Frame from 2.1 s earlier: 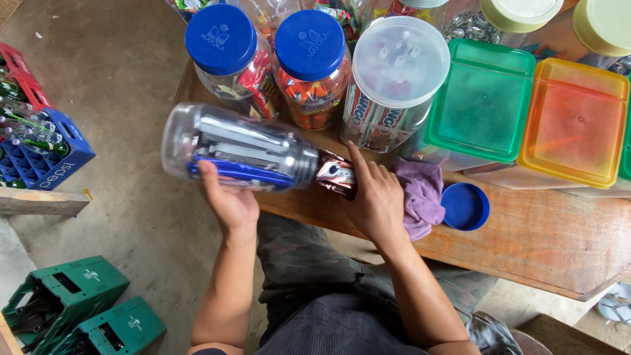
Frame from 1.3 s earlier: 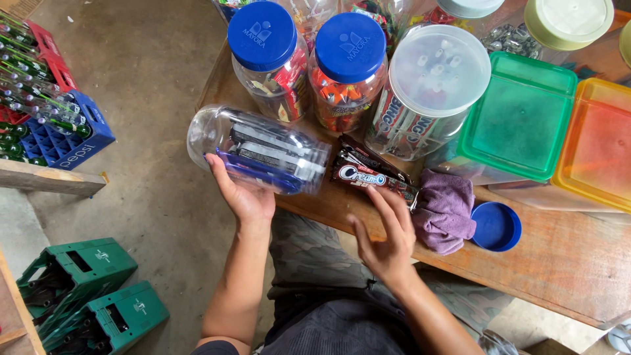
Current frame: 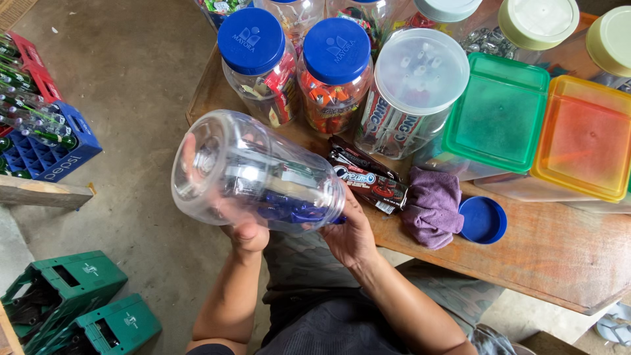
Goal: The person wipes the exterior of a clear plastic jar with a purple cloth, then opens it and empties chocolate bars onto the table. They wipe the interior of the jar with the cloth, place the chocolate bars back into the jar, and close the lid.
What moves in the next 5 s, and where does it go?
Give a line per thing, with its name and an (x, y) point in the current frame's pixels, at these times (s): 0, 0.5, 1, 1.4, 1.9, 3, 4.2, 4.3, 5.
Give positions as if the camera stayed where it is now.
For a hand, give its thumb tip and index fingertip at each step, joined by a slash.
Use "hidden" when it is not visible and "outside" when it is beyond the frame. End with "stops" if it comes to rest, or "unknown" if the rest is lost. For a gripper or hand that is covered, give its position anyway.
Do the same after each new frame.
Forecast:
clear plastic jar: (258, 176) (236, 154) (202, 148) (204, 155) (259, 165) (244, 149) (256, 173) (261, 176) (251, 198)
purple cloth: (433, 207) (433, 207) (433, 207) (433, 207) (433, 207) (433, 207) (491, 217) (487, 223) (295, 239)
bunch of brown and blue bars: (291, 192) (319, 189) (329, 179) (336, 186) stops
brown Cream-O bar: hidden (278, 174) (241, 158) (251, 162) (295, 175) (334, 186) stops
left hand: (251, 227)/(190, 136) (189, 187)/(179, 127) (158, 171)/(166, 145) (159, 180)/(182, 150) (214, 213)/(196, 129) (196, 171)/(203, 140) (194, 184)/(236, 148) (195, 186)/(236, 147) (203, 226)/(213, 171)
right hand: (336, 199)/(324, 176) (339, 196)/(352, 177) (336, 195)/(349, 174) (329, 207)/(342, 187) (340, 205)/(350, 171) (444, 238)/(463, 223) (492, 221)/(515, 210) (490, 237)/(518, 225) (305, 279)/(302, 244)

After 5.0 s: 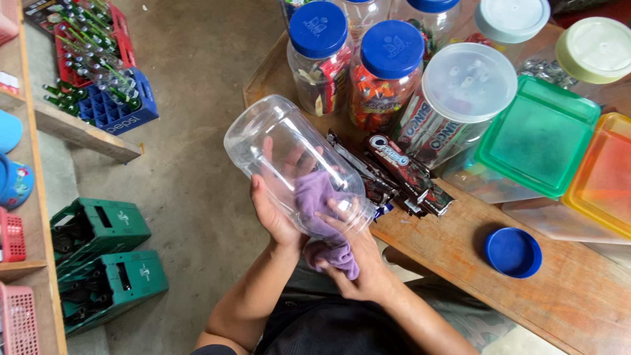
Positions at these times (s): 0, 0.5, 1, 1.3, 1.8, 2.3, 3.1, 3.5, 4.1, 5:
clear plastic jar: (296, 168) (290, 162) (265, 182) (292, 154) (277, 179) (280, 167) (275, 178) (277, 170) (285, 176) (297, 186)
purple cloth: (323, 219) (351, 203) (328, 225) (333, 200) (342, 218) (323, 225) (331, 221) (300, 221) (310, 225) (292, 202)
left hand: (252, 179)/(266, 137) (276, 190)/(245, 145) (269, 212)/(230, 159) (257, 207)/(247, 153) (282, 207)/(231, 159) (282, 194)/(243, 148) (260, 204)/(244, 137) (262, 187)/(248, 154) (259, 184)/(250, 154) (277, 184)/(277, 144)
right hand: (326, 257)/(332, 222) (363, 190)/(356, 188) (341, 204)/(332, 201) (327, 210)/(332, 198) (353, 197)/(340, 197) (332, 221)/(327, 199) (353, 195)/(329, 197) (297, 244)/(296, 221) (319, 245)/(313, 226) (302, 236)/(289, 204)

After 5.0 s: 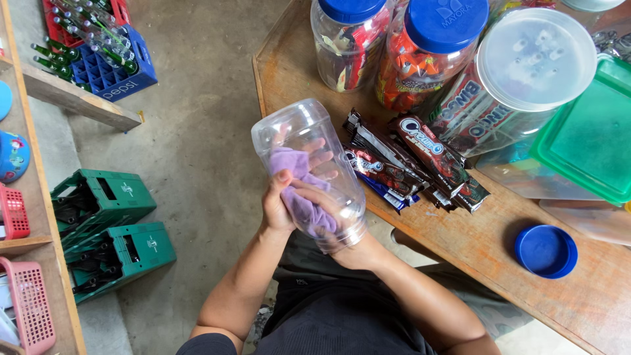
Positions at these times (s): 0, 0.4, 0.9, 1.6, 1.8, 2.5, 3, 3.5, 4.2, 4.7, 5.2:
clear plastic jar: (309, 175) (306, 173) (316, 190) (324, 202) (327, 197) (331, 201) (340, 189) (346, 192) (346, 203) (342, 224) (347, 222)
purple cloth: (301, 189) (286, 184) (294, 180) (311, 195) (313, 180) (315, 188) (309, 182) (315, 174) (328, 188) (327, 201) (311, 210)
left hand: (287, 175)/(286, 124) (276, 185)/(284, 122) (287, 207)/(301, 142) (274, 183)/(279, 149) (284, 172)/(283, 141) (282, 194)/(294, 147) (291, 185)/(295, 138) (273, 171)/(295, 142) (281, 185)/(308, 146) (298, 215)/(316, 144) (327, 220)/(332, 148)
right hand: (313, 230)/(300, 196) (307, 218)/(295, 184) (297, 188)/(285, 160) (327, 194)/(307, 166) (324, 193)/(330, 148) (317, 198)/(307, 162) (305, 205)/(295, 177) (313, 202)/(309, 167) (337, 192)/(331, 173) (344, 190)/(320, 179) (320, 228)/(303, 205)

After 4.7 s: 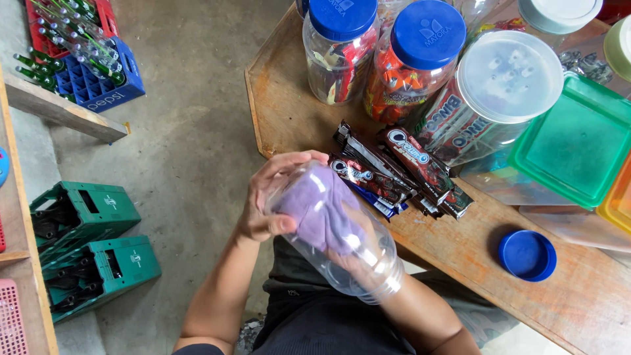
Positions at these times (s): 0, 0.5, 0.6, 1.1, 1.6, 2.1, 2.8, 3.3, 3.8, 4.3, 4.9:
clear plastic jar: (335, 232) (340, 230) (342, 230) (345, 234) (341, 228) (339, 220) (340, 221) (344, 225) (323, 210) (305, 194) (333, 212)
purple cloth: (320, 210) (305, 219) (314, 224) (326, 220) (312, 225) (305, 205) (329, 206) (322, 226) (311, 222) (299, 219) (311, 200)
left hand: (293, 223)/(310, 155) (321, 227)/(325, 159) (314, 232)/(325, 163) (307, 240)/(328, 166) (303, 229)/(318, 158) (304, 230)/(311, 155) (305, 210)/(316, 153) (309, 212)/(316, 148) (288, 183)/(294, 128) (253, 169)/(266, 120) (285, 197)/(284, 124)
right hand: (337, 199)/(314, 189) (314, 237)/(297, 214) (307, 241)/(290, 214) (333, 213)/(316, 196) (312, 233)/(302, 206) (308, 236)/(300, 207) (339, 206)/(332, 181) (323, 229)/(318, 194) (303, 232)/(299, 201) (299, 244)/(286, 212) (307, 197)/(298, 180)

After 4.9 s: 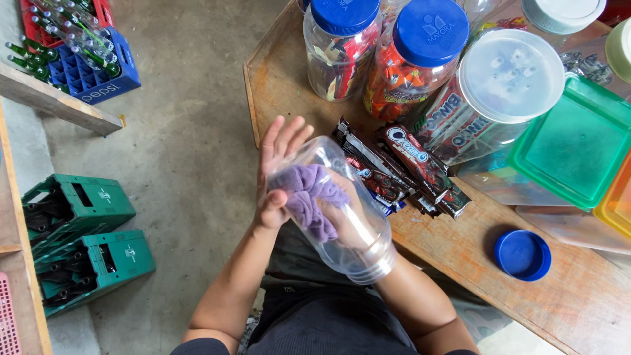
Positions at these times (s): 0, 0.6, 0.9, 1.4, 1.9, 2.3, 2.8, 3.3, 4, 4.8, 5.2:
clear plastic jar: (331, 209) (342, 200) (323, 188) (339, 204) (337, 212) (336, 207) (316, 192) (332, 198) (297, 175) (337, 185) (333, 201)
purple cloth: (309, 197) (322, 183) (329, 217) (307, 187) (317, 197) (299, 197) (325, 226) (295, 170) (298, 207) (306, 168) (313, 185)
left hand: (284, 193)/(282, 120) (308, 187)/(299, 132) (277, 174)/(281, 117) (300, 189)/(303, 138) (284, 193)/(302, 137) (304, 190)/(290, 158) (266, 166)/(272, 132) (309, 184)/(294, 143) (261, 148)/(252, 121) (275, 156)/(282, 125) (284, 174)/(292, 144)
right hand: (305, 194)/(296, 177) (333, 175)/(320, 154) (344, 192)/(326, 173) (302, 207)/(303, 181) (320, 206)/(314, 182) (296, 211)/(288, 186) (316, 225)/(311, 197) (290, 182)/(290, 161) (286, 217)/(281, 200) (291, 183)/(294, 151) (309, 181)/(306, 160)

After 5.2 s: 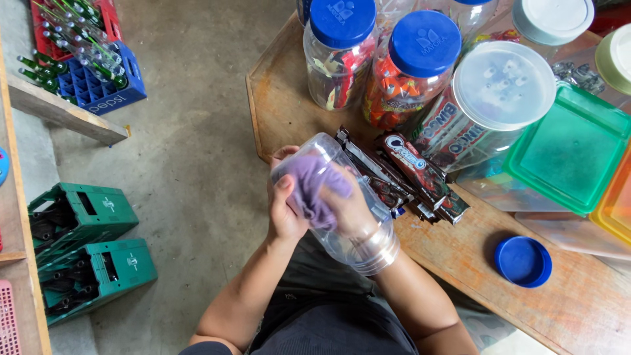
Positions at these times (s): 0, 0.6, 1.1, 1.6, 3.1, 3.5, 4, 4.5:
clear plastic jar: (335, 203) (307, 185) (335, 216) (337, 212) (307, 184) (271, 152) (317, 202) (285, 166)
purple cloth: (315, 187) (308, 215) (317, 193) (304, 199) (306, 211) (357, 228) (372, 206) (380, 193)
left hand: (288, 176)/(295, 147) (250, 153)/(272, 124) (270, 187)/(304, 148) (297, 191)/(289, 152) (258, 151)/(265, 117) (196, 134)/(217, 98) (280, 186)/(277, 120) (205, 159)/(218, 112)
right hand: (312, 183)/(309, 163) (298, 229)/(293, 206) (315, 200)/(311, 180) (295, 221)/(289, 193) (309, 242)/(291, 212) (362, 224)/(351, 213) (350, 218)/(359, 158) (386, 219)/(377, 178)

